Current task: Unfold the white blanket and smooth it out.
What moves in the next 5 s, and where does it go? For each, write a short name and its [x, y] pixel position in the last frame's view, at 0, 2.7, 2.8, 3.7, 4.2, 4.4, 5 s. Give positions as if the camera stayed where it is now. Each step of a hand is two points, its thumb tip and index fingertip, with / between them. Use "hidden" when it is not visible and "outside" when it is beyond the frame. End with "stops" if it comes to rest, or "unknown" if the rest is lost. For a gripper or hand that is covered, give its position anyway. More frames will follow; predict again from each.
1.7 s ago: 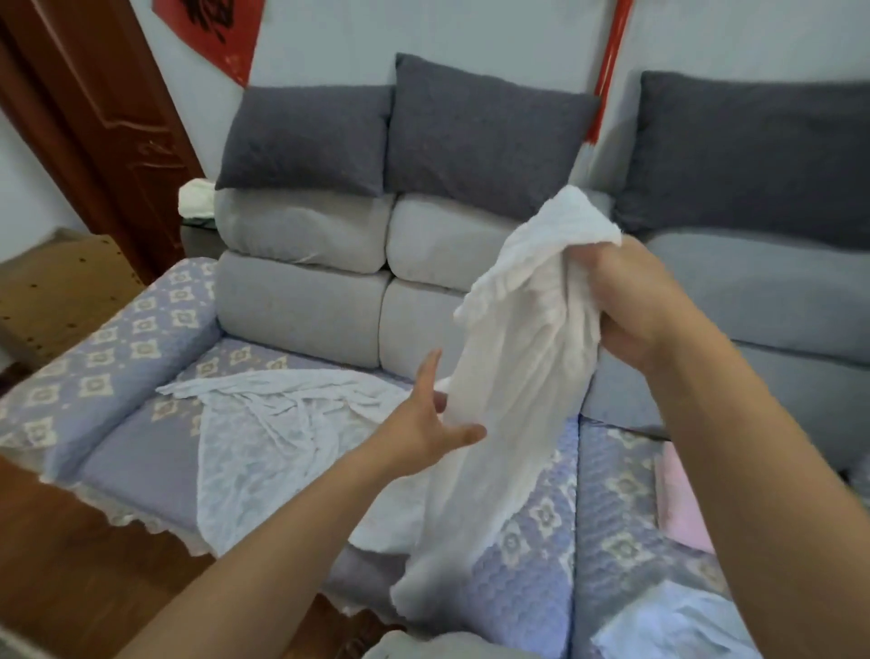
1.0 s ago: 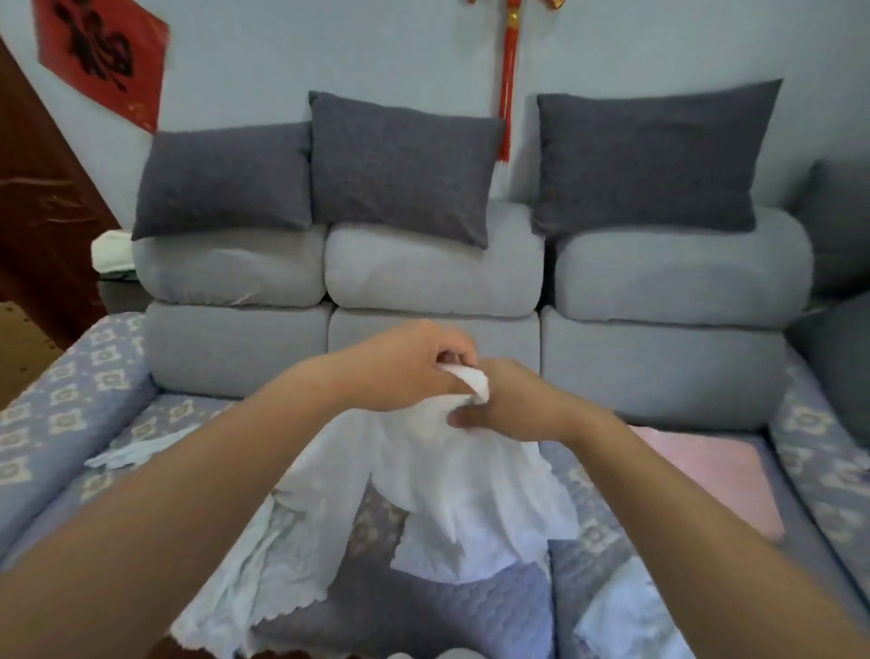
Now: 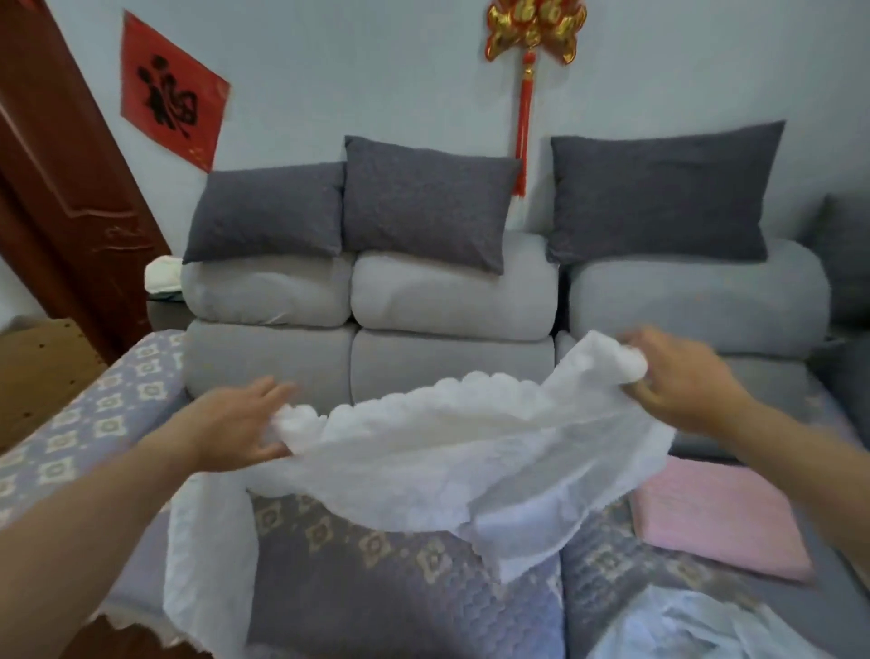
white floral lace blanket: [428, 462] hidden [510, 551] [449, 507] [339, 445] [339, 460] [322, 469]
right hand: [615, 370]/[620, 344] [568, 548]/[566, 546] [524, 556]/[525, 559] [411, 457]/[402, 464] [336, 380]/[338, 380] [289, 497]/[293, 497] [290, 514]/[278, 524]

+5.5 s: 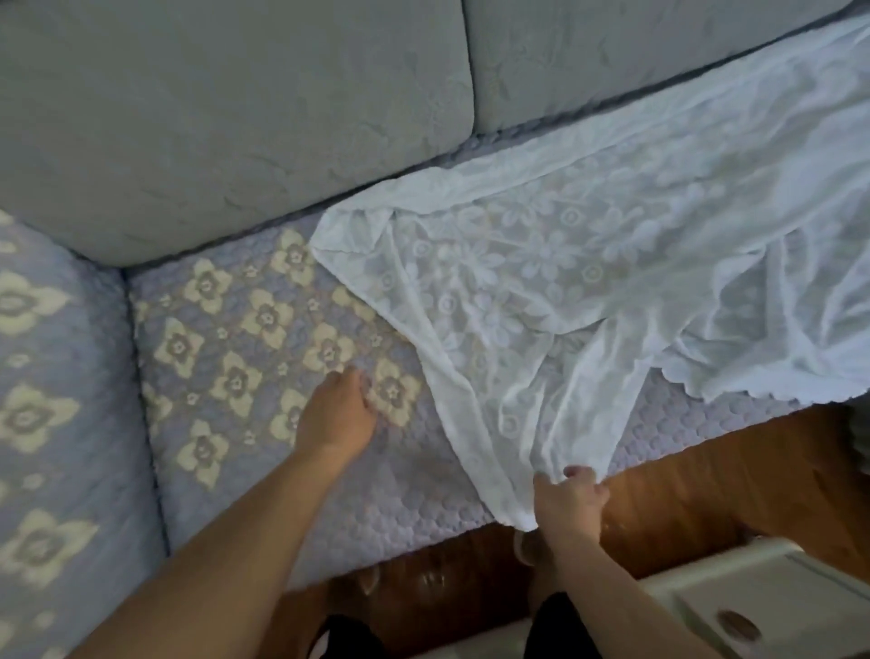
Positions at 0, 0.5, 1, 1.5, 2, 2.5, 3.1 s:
white floral lace blanket: [612, 265] [569, 280] [510, 320] [530, 320] [478, 320] [478, 330] [495, 364]
left hand: [366, 395]/[359, 380] [331, 311]/[359, 277] [195, 284]/[226, 276] [304, 273]/[327, 253] [195, 147]/[211, 140] [309, 439]/[339, 407] [305, 568]/[293, 576]
right hand: [533, 469]/[557, 468] [420, 517]/[425, 520] [264, 594]/[274, 570] [422, 488]/[453, 465] [437, 536]/[485, 557] [424, 597]/[416, 590] [414, 595]/[408, 575]

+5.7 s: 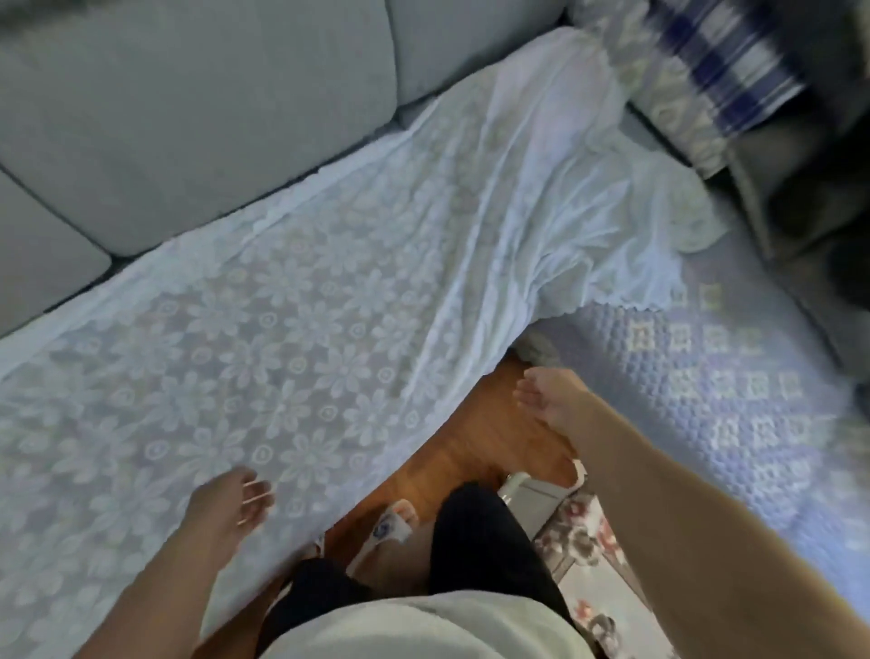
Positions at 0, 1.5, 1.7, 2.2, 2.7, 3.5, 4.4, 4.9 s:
white floral lace blanket: [326, 319] [597, 205] [597, 191] [632, 188] [627, 196] [557, 224] [437, 305] [275, 368]
left hand: [261, 474]/[269, 476] [652, 308]/[631, 296] [655, 235]/[653, 239] [641, 123]/[642, 98] [588, 44]/[582, 45] [488, 181]/[475, 185] [292, 170]/[264, 154] outside
right hand: [527, 379]/[522, 378] [733, 224]/[741, 219] [686, 229]/[708, 201] [729, 196]/[740, 185] [756, 220]/[750, 190] [742, 275]/[729, 270] [582, 362]/[577, 354] [365, 508]/[352, 516]

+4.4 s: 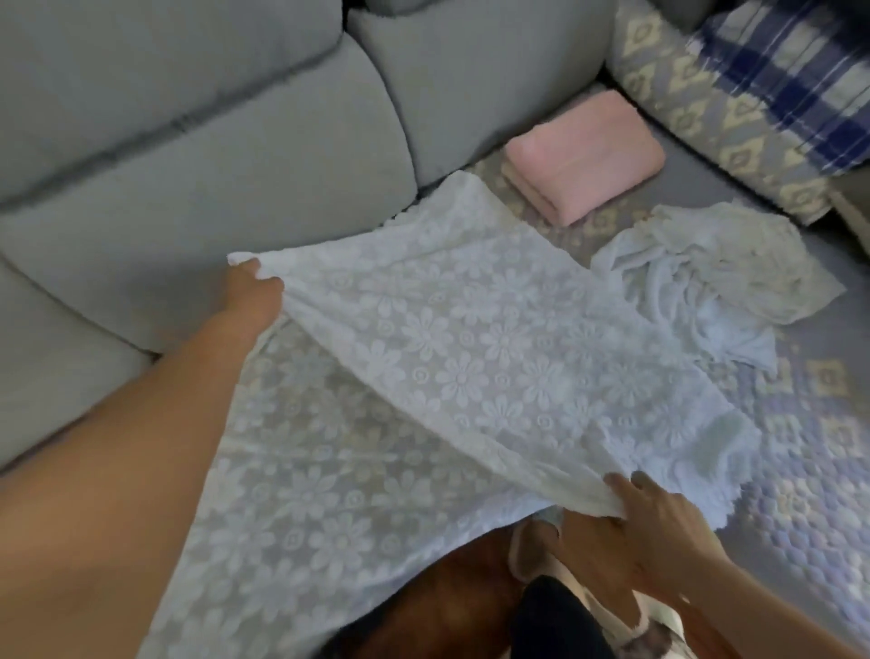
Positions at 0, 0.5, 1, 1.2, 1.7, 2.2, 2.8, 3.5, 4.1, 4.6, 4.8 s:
white floral lace blanket: [428, 414] [242, 493] [166, 551] [83, 597] [120, 559] [62, 573] [102, 556] outside outside outside outside
left hand: [276, 282]/[257, 266] outside outside outside outside outside outside outside outside outside outside
right hand: [596, 508]/[601, 485] outside outside outside outside outside/[51, 658] [99, 643]/[106, 638] outside unknown

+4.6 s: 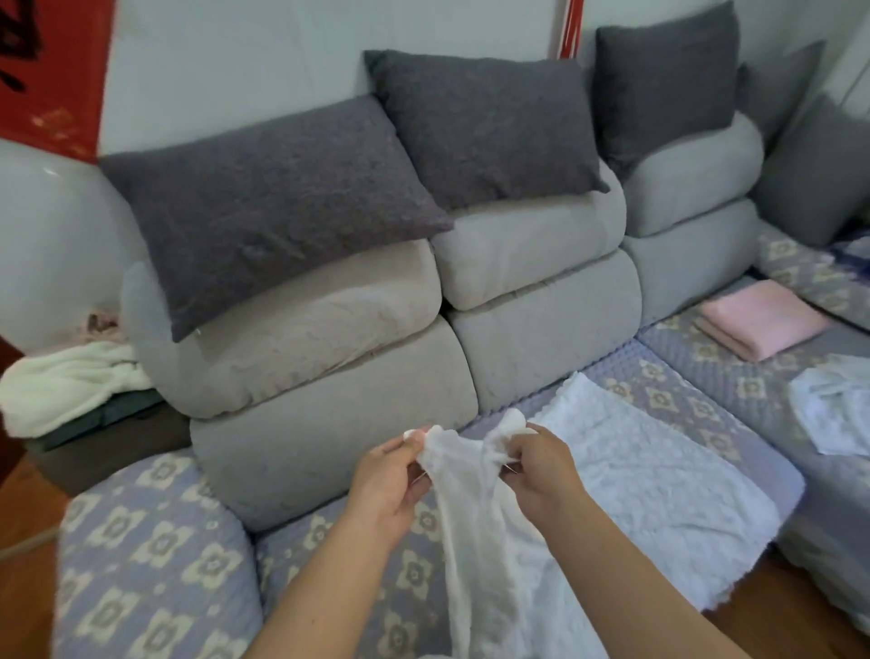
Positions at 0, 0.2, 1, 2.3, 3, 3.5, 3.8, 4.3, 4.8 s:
white floral lace blanket: [598, 516] [590, 522] [581, 507] [550, 527] [579, 530] [584, 527] [589, 522] [669, 514] [724, 535]
left hand: [422, 437]/[437, 432] [415, 430]/[430, 426] [436, 424]/[451, 422] [414, 439]/[421, 440] [445, 455]/[457, 453] [459, 465]/[474, 466] [462, 467]/[477, 466] [494, 460]/[503, 457] [538, 465]/[544, 461]
right hand: [512, 458]/[503, 438] [505, 458]/[497, 438] [462, 445]/[466, 421] [563, 408]/[564, 424] [491, 457]/[492, 472] [470, 472]/[469, 464] [480, 478]/[469, 469] [517, 466]/[523, 463] [560, 481]/[557, 486]

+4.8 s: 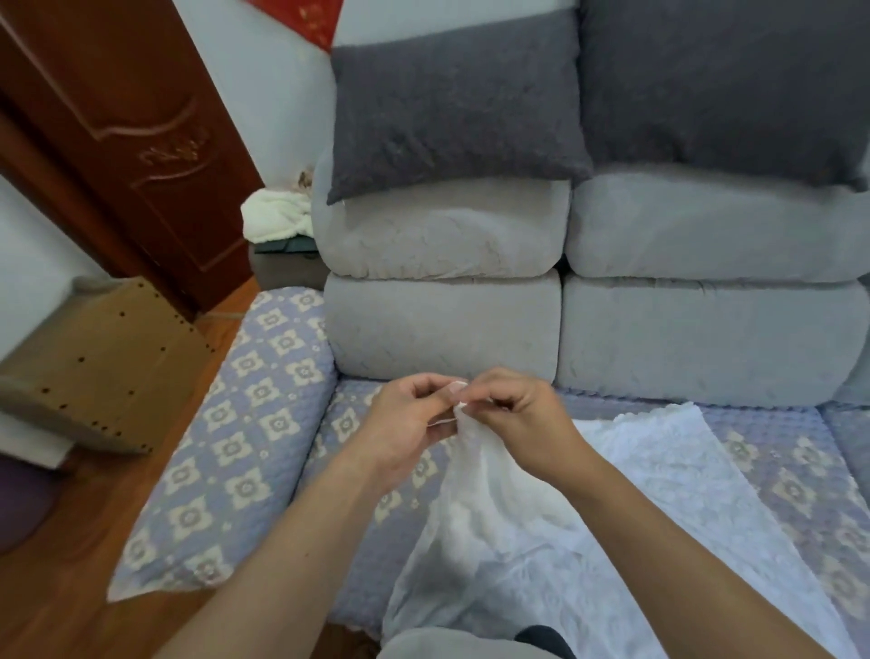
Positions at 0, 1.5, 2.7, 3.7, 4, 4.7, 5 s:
white floral lace blanket: [585, 543] [581, 537] [614, 571] [718, 114] [693, 222] [627, 326] [570, 308]
left hand: [461, 387]/[471, 389] [531, 433]/[519, 450] [565, 438]/[537, 454] outside outside [560, 229]/[540, 211] [591, 107]/[574, 85]
right hand: [465, 405]/[451, 401] [527, 353]/[526, 366] [646, 305]/[637, 316] unknown

